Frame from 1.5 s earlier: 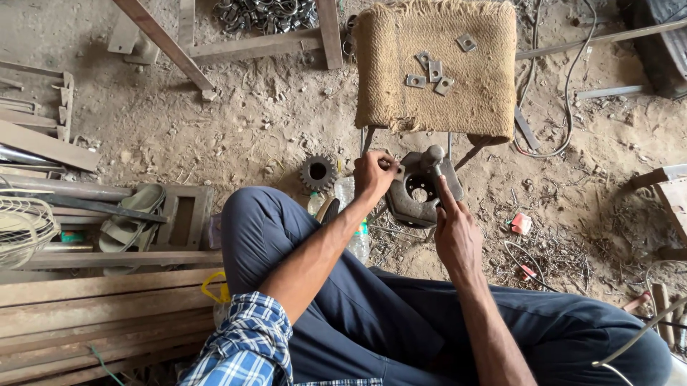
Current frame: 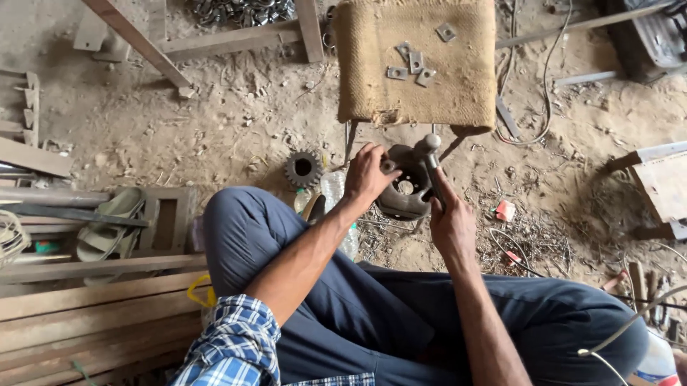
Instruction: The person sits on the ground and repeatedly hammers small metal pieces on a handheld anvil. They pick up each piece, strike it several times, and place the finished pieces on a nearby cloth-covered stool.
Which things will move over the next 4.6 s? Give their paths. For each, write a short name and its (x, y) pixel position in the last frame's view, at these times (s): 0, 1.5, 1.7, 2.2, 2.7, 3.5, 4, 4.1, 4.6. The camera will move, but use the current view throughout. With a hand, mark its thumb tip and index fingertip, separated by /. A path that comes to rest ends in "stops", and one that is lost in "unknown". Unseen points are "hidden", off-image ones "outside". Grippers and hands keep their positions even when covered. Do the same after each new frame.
ball-peen hammer: (433, 163) (402, 171) (415, 161) (423, 166) (424, 165) (396, 171) (434, 162) (432, 159) (423, 193)
small square metal plate with hole: (388, 166) hidden (371, 152) (380, 162) (387, 163) (374, 157) (386, 144) (388, 119) hidden
left hand: (401, 172)/(385, 153) (355, 132)/(357, 130) (377, 155)/(372, 145) (393, 167)/(383, 152) (394, 175)/(379, 153) (371, 143)/(377, 157) (385, 141)/(381, 137) (393, 115)/(389, 118) (394, 142)/(392, 133)
right hand: (434, 201)/(438, 167) (418, 205)/(410, 171) (424, 200)/(427, 168) (429, 201)/(432, 170) (429, 203)/(435, 167) (408, 202)/(404, 171) (432, 197)/(445, 163) (431, 195)/(445, 162) (436, 209)/(443, 178)

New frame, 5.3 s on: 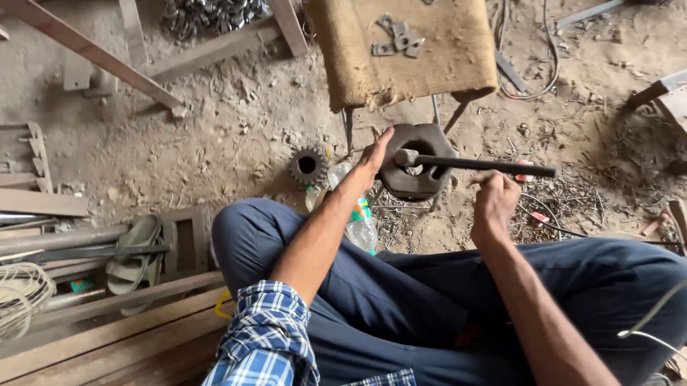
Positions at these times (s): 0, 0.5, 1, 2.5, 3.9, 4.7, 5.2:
ball-peen hammer: (462, 163) (465, 154) (476, 153) (471, 159) stops
hexagonal iron anvil block: (416, 161) (417, 162) (420, 165) (403, 162) (404, 158) (402, 155) (416, 162)
stack of small metal plates: hidden hidden hidden outside outside outside (486, 317)
left hand: (394, 126)/(393, 135) (397, 129)/(387, 151) (402, 132)/(389, 151) (388, 136)/(376, 148) (390, 141)/(377, 150) (387, 140)/(374, 150) (430, 144)/(435, 149)
right hand: (491, 172)/(475, 179) (443, 153)/(434, 165) (448, 156)/(440, 165) outside outside outside (502, 324)/(486, 331)

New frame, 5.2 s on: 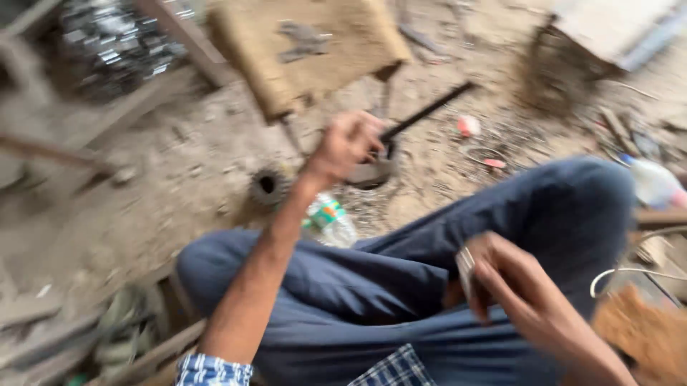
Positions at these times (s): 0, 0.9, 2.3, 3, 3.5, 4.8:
ball-peen hammer: (413, 118) (378, 149) (359, 148) (359, 151) (355, 151) (371, 136)
stack of small metal plates: (466, 270) (321, 150) hidden hidden hidden (320, 138)
left hand: (369, 129)/(376, 133) (330, 142)/(325, 142) (301, 118)/(328, 144) (291, 118)/(313, 136) (290, 123)/(326, 143) (332, 143)/(326, 127)
right hand: (479, 271)/(469, 283) (391, 162)/(411, 156) (375, 166)/(391, 161) (373, 165)/(390, 167) (368, 165)/(384, 163) (382, 151)/(395, 161)

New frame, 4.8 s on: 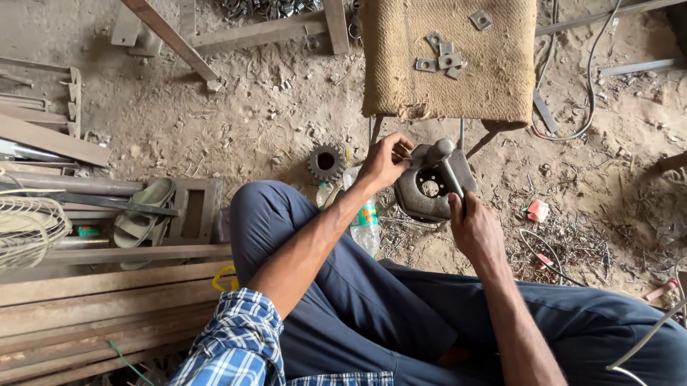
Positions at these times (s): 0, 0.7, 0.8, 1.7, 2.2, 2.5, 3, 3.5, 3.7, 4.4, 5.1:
ball-peen hammer: (451, 177) (450, 178) (449, 175) (451, 175) (450, 180) (447, 181) (451, 176) (432, 183) (436, 183) (450, 184) (449, 180)
stack of small metal plates: (400, 151) (389, 147) (391, 145) (393, 155) (383, 158) (383, 160) (384, 150) (384, 139) (385, 143) (389, 161) hidden
left hand: (410, 161)/(413, 145) (385, 152)/(398, 143) (386, 150)/(397, 143) (399, 158)/(404, 155) (397, 165)/(390, 154) (397, 168)/(391, 163) (380, 142)/(386, 146) (380, 140)/(383, 137) (384, 147)/(389, 147) (399, 166)/(394, 162) (387, 131)/(394, 159)
right hand: (454, 196)/(458, 210) (452, 195)/(461, 211) (452, 197)/(464, 207) (454, 199)/(462, 207) (451, 199)/(463, 208) (449, 200)/(457, 213) (450, 196)/(460, 204) (437, 201)/(450, 212) (439, 203)/(451, 214) (450, 202)/(460, 210) (451, 198)/(459, 212)

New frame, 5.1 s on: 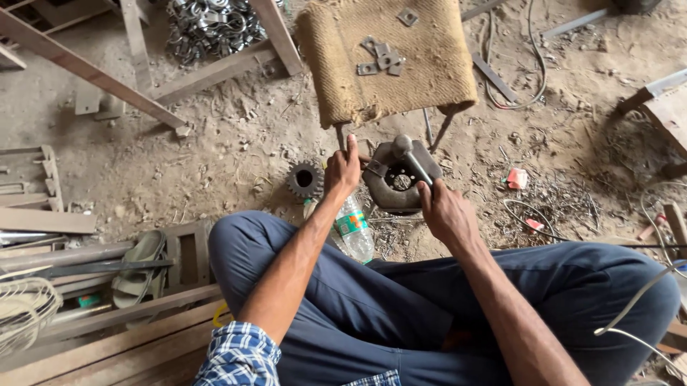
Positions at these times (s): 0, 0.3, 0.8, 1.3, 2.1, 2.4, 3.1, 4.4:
ball-peen hammer: (418, 168) (418, 166) (422, 160) (399, 175) (427, 164) (425, 162) (396, 177) (411, 167)
stack of small metal plates: hidden hidden hidden hidden (362, 160) (355, 157) hidden (372, 105)
left hand: (351, 136)/(365, 161) (339, 134)/(361, 156) (331, 129)/(359, 145) (342, 133)/(367, 154) (373, 159)/(370, 153) (362, 148)/(365, 151) (352, 148)/(356, 155) (377, 114)/(367, 99)
right hand: (422, 185)/(434, 196) (425, 182)/(434, 198) (425, 179)/(428, 184) (407, 192)/(425, 205) (431, 183)/(445, 198) (432, 180)/(441, 200) (404, 191)/(420, 202) (421, 185)/(430, 198)

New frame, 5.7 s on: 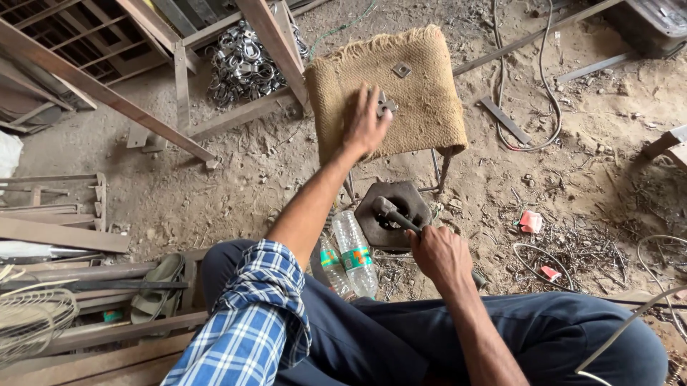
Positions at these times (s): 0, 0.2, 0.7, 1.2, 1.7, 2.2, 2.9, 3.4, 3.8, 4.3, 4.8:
stack of small metal plates: (381, 109) (389, 110) hidden hidden hidden hidden (370, 102) (372, 98) (365, 91) (353, 95) (349, 92)
left hand: (391, 105)/(377, 74) (404, 110)/(383, 75) (407, 94)/(404, 73) (398, 110)/(387, 79) (411, 115)/(398, 81) (398, 111)/(376, 72) (374, 111)/(365, 88) (375, 99)/(370, 86) (369, 94)/(366, 70) (360, 99)/(354, 86) (358, 101)/(352, 85)
right hand: (408, 232)/(431, 248) (408, 232)/(430, 250) (407, 234)/(428, 249) (422, 233)/(430, 223) (422, 234)/(428, 233) (420, 235)/(428, 234) (427, 236)/(429, 235) (417, 234)/(428, 238) (426, 238)/(428, 236) stops

